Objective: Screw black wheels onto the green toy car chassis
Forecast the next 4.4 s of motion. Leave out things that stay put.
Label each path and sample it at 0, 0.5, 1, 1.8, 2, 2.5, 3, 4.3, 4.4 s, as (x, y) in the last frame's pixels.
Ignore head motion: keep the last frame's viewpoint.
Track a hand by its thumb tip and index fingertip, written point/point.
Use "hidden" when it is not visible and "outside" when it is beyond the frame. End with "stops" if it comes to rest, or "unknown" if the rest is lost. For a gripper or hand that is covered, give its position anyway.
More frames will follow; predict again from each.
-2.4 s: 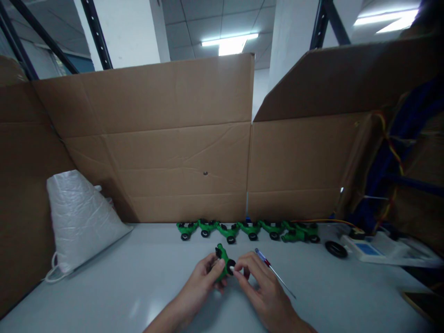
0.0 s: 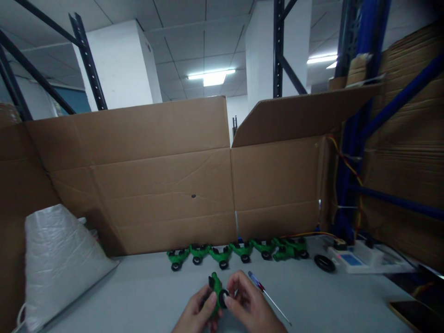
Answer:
green toy car chassis: (218, 290) (219, 294) (220, 296) (219, 295) (218, 293) (208, 293) (209, 287) (214, 298) (214, 298)
left hand: (216, 296)/(225, 299) (218, 294)/(226, 305) (219, 295)/(226, 305) (222, 303)/(231, 302) (222, 302)/(230, 305) (206, 281)/(215, 299) (216, 296)/(209, 285) (224, 307)/(215, 297) (223, 307)/(215, 297)
right hand: (225, 298)/(229, 297) (234, 297)/(233, 302) (231, 299)/(231, 306) (224, 301)/(231, 307) (224, 300)/(231, 307) (230, 301)/(226, 292) (230, 303)/(220, 291) (229, 300)/(232, 289) (229, 300)/(232, 289)

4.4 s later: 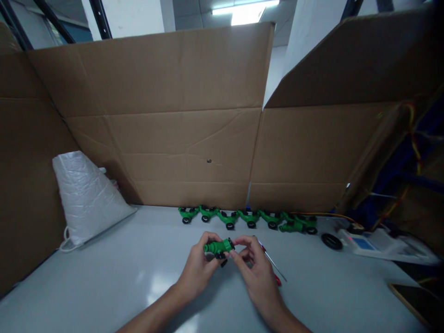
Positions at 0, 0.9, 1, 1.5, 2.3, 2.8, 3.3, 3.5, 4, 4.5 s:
green toy car chassis: (219, 247) (219, 248) (220, 248) (218, 251) (219, 250) (218, 248) (219, 252) (220, 259) (223, 265) (219, 257)
left hand: (227, 255)/(220, 247) (228, 254)/(220, 249) (228, 255)/(221, 249) (225, 259)/(222, 250) (222, 260)/(222, 246) (226, 257)/(217, 238) (227, 262)/(220, 241) (228, 265)/(223, 245) (228, 261)/(225, 252) (221, 246)/(221, 248)
right hand: (233, 251)/(236, 243) (232, 250)/(233, 246) (232, 250)/(233, 246) (232, 250)/(233, 247) (231, 251)/(233, 246) (232, 249)/(233, 244) (233, 248)/(232, 244) (233, 249)/(231, 245) (233, 248)/(230, 249) (230, 252)/(227, 245)

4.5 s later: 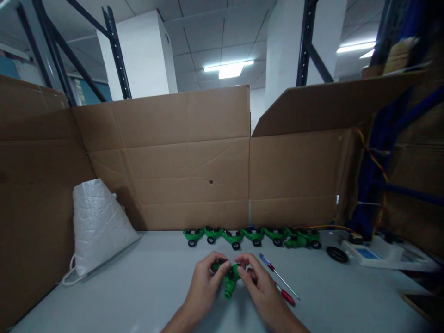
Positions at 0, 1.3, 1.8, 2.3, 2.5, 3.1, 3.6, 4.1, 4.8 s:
green toy car chassis: (230, 277) (231, 268) (231, 266) (231, 265) (231, 265) (233, 261) (235, 264) (231, 262) (232, 260)
left hand: (230, 263)/(230, 268) (241, 284)/(233, 266) (238, 278)/(233, 269) (234, 274)/(232, 265) (234, 278)/(229, 264) (234, 263)/(235, 264) (233, 261)/(236, 262) (231, 261)/(231, 255) (228, 259)/(230, 257)
right hand: (239, 269)/(236, 265) (241, 271)/(240, 266) (239, 270)/(239, 270) (240, 272)/(239, 272) (242, 268)/(239, 272) (242, 266)/(244, 284) (241, 263)/(244, 284) (239, 261)/(237, 281) (234, 272)/(237, 270)

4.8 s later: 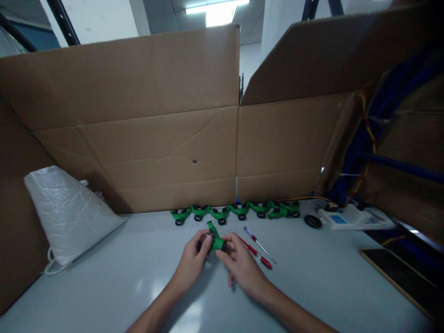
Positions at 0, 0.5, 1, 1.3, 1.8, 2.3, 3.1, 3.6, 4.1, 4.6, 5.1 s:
green toy car chassis: (216, 239) (216, 238) (214, 240) (215, 238) (215, 237) (205, 242) (210, 254) (156, 236) (148, 224) (145, 221) (145, 221)
left hand: (212, 239)/(215, 234) (215, 243)/(213, 233) (215, 241)/(209, 247) (217, 244)/(214, 244) (216, 244)/(214, 240) (208, 243)/(208, 242) (220, 268)/(215, 251) (162, 242)/(158, 237) (149, 231)/(149, 226) (149, 230)/(146, 220) (187, 236)/(186, 220)
right hand: (217, 250)/(221, 246) (226, 235)/(222, 259) (219, 256)/(221, 251) (222, 244)/(225, 255) (220, 249)/(224, 249) (228, 239)/(227, 251) (231, 236)/(232, 240) (228, 239)/(231, 244) (229, 241)/(230, 249) (225, 250)/(225, 257) (224, 250)/(224, 258)

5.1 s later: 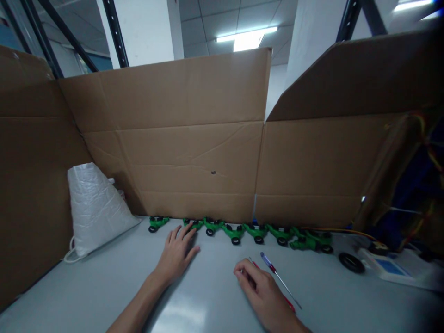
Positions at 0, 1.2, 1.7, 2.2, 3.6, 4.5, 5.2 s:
green toy car chassis: (193, 225) (230, 299) (239, 313) (240, 316) (236, 317) (235, 313) (236, 312)
screwdriver with blue and red handle: (278, 276) (276, 256) (258, 286) (255, 287) (244, 290) (238, 290) (244, 294)
left hand: (198, 248)/(199, 231) (227, 305)/(233, 291) (246, 320)/(247, 308) (250, 325)/(249, 317) (252, 318)/(246, 317) (248, 306)/(240, 305) (247, 307)/(240, 304)
right hand: (238, 274)/(237, 284) (270, 250)/(271, 253) (260, 268)/(253, 260) (250, 275)/(247, 276) (247, 274)/(240, 283) (233, 255)/(241, 265) (240, 270)/(236, 253)

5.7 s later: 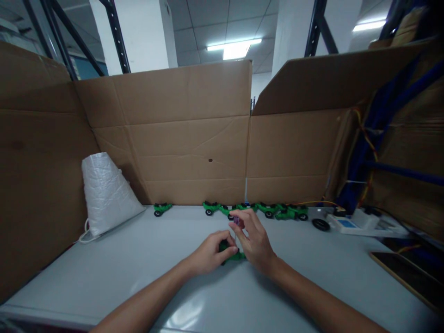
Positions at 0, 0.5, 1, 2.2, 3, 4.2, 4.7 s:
right hand: (235, 224)/(230, 214) (232, 222)/(230, 214) (234, 220)/(230, 212) (233, 222)/(230, 213) (235, 219)/(239, 211) (229, 222)/(233, 224) (236, 225)/(237, 227)

